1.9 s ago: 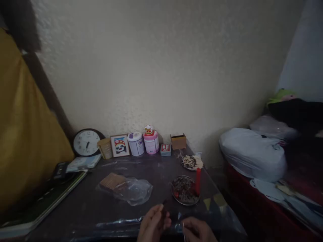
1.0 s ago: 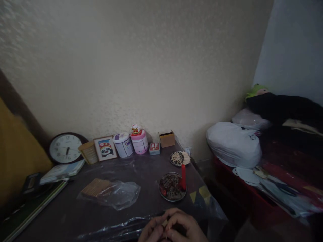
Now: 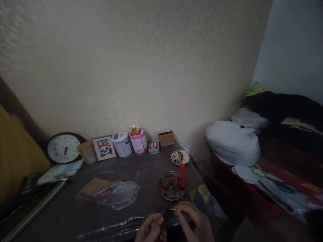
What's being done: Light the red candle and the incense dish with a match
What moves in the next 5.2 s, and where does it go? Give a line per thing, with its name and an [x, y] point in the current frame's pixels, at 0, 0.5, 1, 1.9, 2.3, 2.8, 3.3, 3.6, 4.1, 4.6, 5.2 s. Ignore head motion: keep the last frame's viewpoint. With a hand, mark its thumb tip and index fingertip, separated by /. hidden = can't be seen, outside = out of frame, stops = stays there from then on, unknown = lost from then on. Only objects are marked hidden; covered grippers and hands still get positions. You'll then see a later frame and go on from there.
brown matchbox: hidden hidden [140, 216] [130, 203] stops
wooden matchstick: [173, 210] [173, 207] [172, 204] [181, 197] [182, 198] [182, 199] [181, 199] stops

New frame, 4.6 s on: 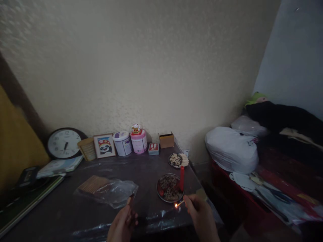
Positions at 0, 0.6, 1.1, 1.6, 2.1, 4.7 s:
brown matchbox: [130, 201] [130, 201] [130, 201] [130, 201] [129, 200] [122, 196]
wooden matchstick: [180, 203] [180, 204] [180, 203] [179, 203] [177, 202] [185, 164]
left hand: [129, 206]/[131, 201] [128, 206]/[131, 201] [128, 206]/[132, 204] [129, 205]/[131, 200] [128, 206]/[130, 202] [122, 199]/[125, 195]
right hand: [185, 196]/[187, 209] [182, 196]/[186, 209] [183, 198]/[185, 209] [182, 198]/[182, 207] [182, 200]/[181, 206] [190, 162]/[189, 167]

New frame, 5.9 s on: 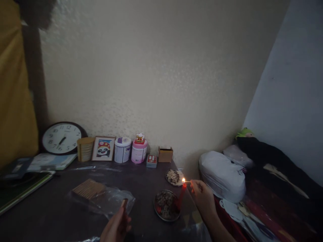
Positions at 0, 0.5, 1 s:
wooden matchstick: [187, 182] [165, 206] [163, 204]
right hand: [192, 180]/[192, 188] [170, 204]/[168, 214] [167, 201]/[165, 210]

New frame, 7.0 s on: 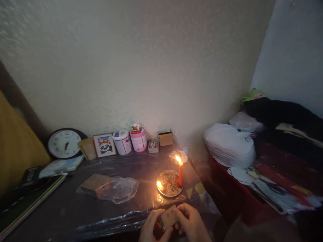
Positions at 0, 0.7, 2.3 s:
brown matchbox: [170, 217] [171, 216] [168, 234]
right hand: [174, 207]/[174, 214] [176, 227]/[169, 211] [172, 232]/[167, 234]

